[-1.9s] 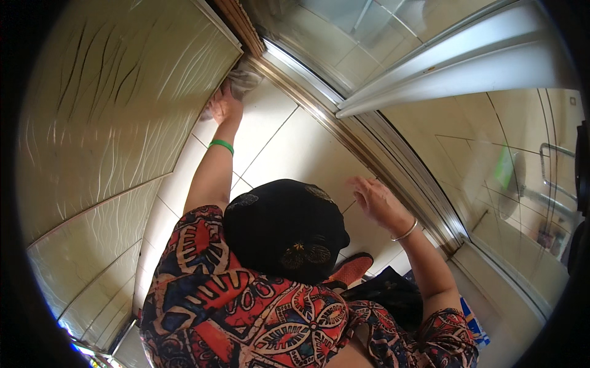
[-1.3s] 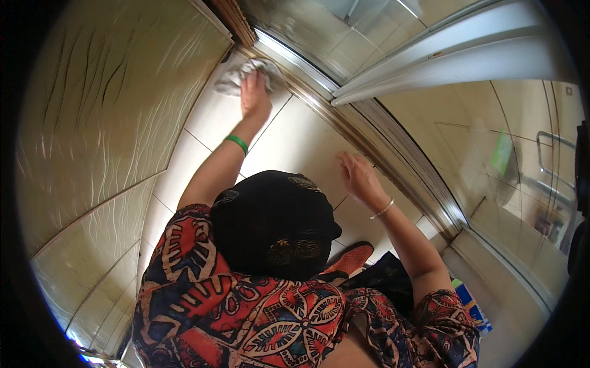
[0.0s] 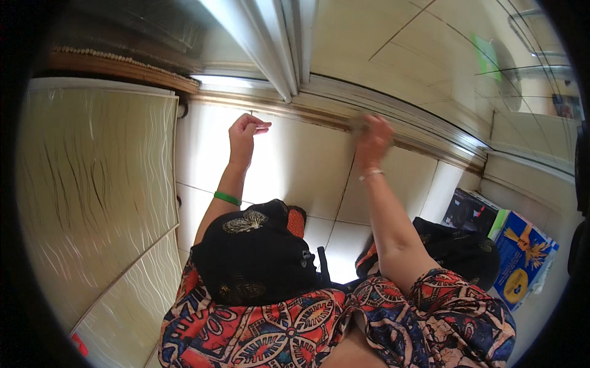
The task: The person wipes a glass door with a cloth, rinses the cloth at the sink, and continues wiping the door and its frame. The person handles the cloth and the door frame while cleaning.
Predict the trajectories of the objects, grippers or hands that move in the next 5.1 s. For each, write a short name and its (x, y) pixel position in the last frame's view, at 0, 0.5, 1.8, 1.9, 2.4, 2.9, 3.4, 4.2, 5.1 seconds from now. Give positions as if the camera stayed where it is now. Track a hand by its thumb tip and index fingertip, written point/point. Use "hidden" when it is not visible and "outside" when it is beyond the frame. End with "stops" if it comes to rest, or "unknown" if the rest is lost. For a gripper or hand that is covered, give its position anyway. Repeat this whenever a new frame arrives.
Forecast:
light grey cleaning cloth: (369, 129) (354, 113) (316, 24) outside (313, 65) (304, 5) (346, 94) (457, 166) (443, 306)
left hand: (254, 126)/(261, 124) (255, 124)/(263, 123) (262, 128)/(269, 127) (260, 128)/(267, 127) (256, 126)/(262, 124) (249, 125)/(256, 122) (275, 124)/(282, 124) (294, 139)/(304, 140) unknown
right hand: (366, 128)/(367, 118) (359, 122)/(353, 114) (310, 25)/outside outside (319, 60)/(316, 39) outside (329, 109)/(331, 88) (451, 166)/(459, 172) (447, 312)/(447, 299)

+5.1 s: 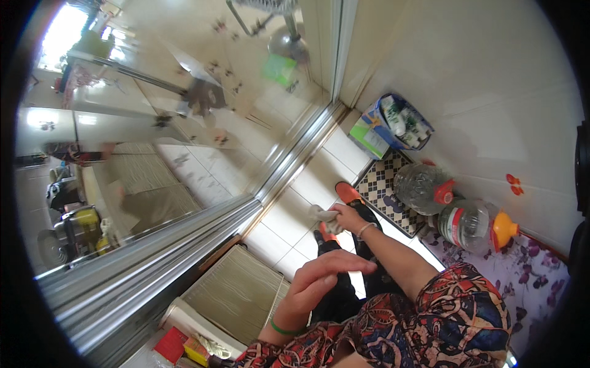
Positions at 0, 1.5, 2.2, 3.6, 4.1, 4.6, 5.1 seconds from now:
light grey cleaning cloth: (324, 218) outside outside outside outside (470, 358) (472, 354)
right hand: (336, 215)/(328, 213) outside outside outside outside (462, 365)/(462, 365) (473, 354)/(471, 355)

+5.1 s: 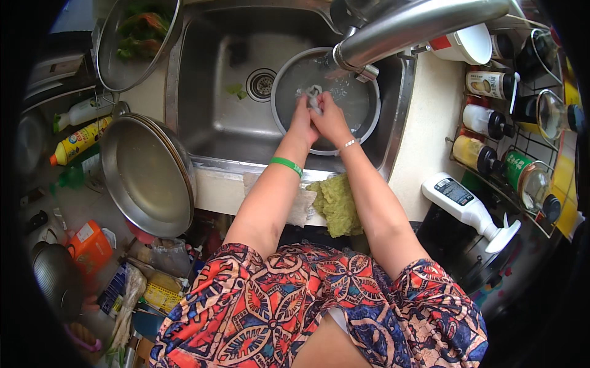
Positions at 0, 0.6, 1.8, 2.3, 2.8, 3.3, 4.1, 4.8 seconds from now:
light grey cleaning cloth: (314, 99) (320, 99) (291, 95) (320, 94) (321, 114) (319, 109) (322, 131) hidden
left hand: (302, 95)/(321, 95) (287, 83)/(303, 83) (298, 86)/(308, 86) (293, 92)/(304, 96) (304, 93)/(318, 95) (296, 100)/(304, 105) (308, 104)/(330, 109) (320, 116)/(313, 95)
right hand: (310, 109)/(319, 99) (340, 82)/(348, 76) (288, 95)/(304, 81) (338, 83)/(351, 73) (324, 79)/(331, 76) (320, 99)/(327, 85) (325, 91)/(330, 80) (299, 69)/(296, 75)

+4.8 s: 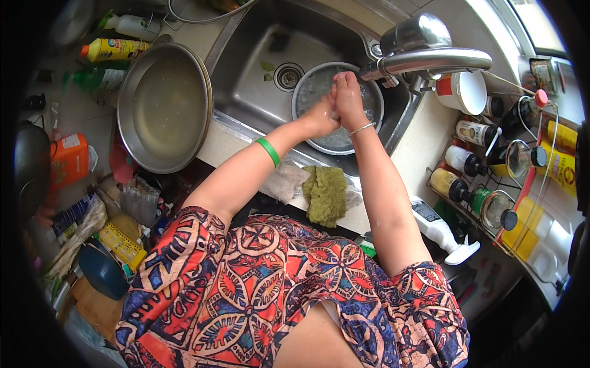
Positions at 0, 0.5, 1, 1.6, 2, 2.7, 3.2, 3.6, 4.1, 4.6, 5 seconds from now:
light grey cleaning cloth: hidden hidden (330, 128) (179, 216) (159, 239) (183, 298) (191, 315) (189, 320) (194, 332) (190, 339) (186, 338)
left hand: (343, 115)/(343, 97) (333, 122)/(331, 118) (325, 138)/(321, 112) (188, 225)/(183, 205) (167, 237)/(161, 235) (182, 295)/(180, 287) (195, 315)/(195, 312) (198, 317)/(201, 319) (204, 330)/(203, 331) (192, 338)/(189, 336) (188, 339)/(185, 338)
right hand: (342, 73)/(338, 77) (345, 104)/(340, 104) (371, 97)/(370, 100) (174, 220)/(165, 202) (161, 249)/(146, 244) (178, 310)/(175, 308) (188, 320)/(186, 320) (184, 327)/(184, 329) (189, 339)/(192, 340) (190, 347)/(190, 346) (186, 341)/(185, 342)

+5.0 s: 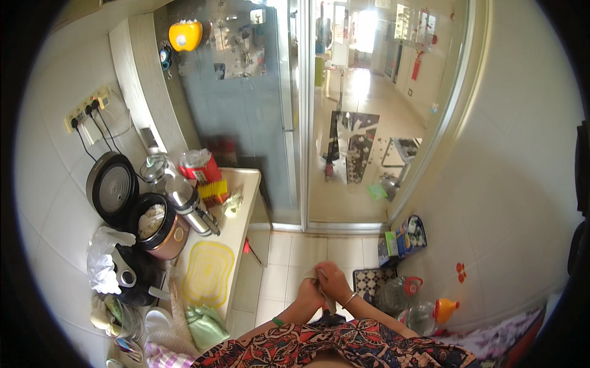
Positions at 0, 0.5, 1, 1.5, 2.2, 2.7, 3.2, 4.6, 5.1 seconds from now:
light grey cleaning cloth: (319, 283) (329, 236) (322, 179) (319, 142) (310, 71) (328, 25) (329, 115) hidden (335, 140)
left hand: (312, 268)/(321, 265) (326, 231)/(329, 228) (325, 188)/(321, 179) (318, 152)/(315, 145) (318, 88)/(314, 75) (322, 45)/(323, 27) (333, 127)/(327, 118) (341, 60)/(345, 46) (339, 156)/(335, 144)
right hand: (317, 272)/(317, 267) (333, 224)/(328, 231) (327, 176)/(326, 166) (320, 144)/(319, 132) (315, 76)/(311, 65) (324, 28)/(323, 20) (330, 121)/(324, 114) (344, 65)/(337, 55) (340, 148)/(331, 140)

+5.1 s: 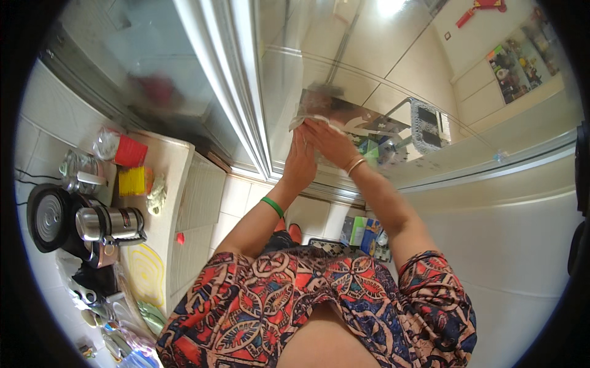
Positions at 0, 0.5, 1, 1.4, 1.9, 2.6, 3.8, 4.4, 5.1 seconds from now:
light grey cleaning cloth: (313, 124) (297, 25) (298, 20) (285, 77) (320, 49) (314, 129) (476, 53) (399, 1) (541, 129)
left hand: (312, 154)/(310, 132) (293, 67)/(280, 41) (308, 37)/(289, 6) (288, 99)/(276, 80) (335, 68)/(320, 39) (334, 144)/(320, 128) (452, 90)/(469, 64) (387, 48)/(383, 9) (528, 144)/(539, 130)
right hand: (317, 140)/(303, 127) (291, 64)/(284, 44) (300, 33)/(294, 11) (286, 99)/(275, 82) (327, 70)/(313, 45) (330, 145)/(316, 131) (459, 88)/(479, 69) (387, 50)/(397, 14) (520, 133)/(538, 132)

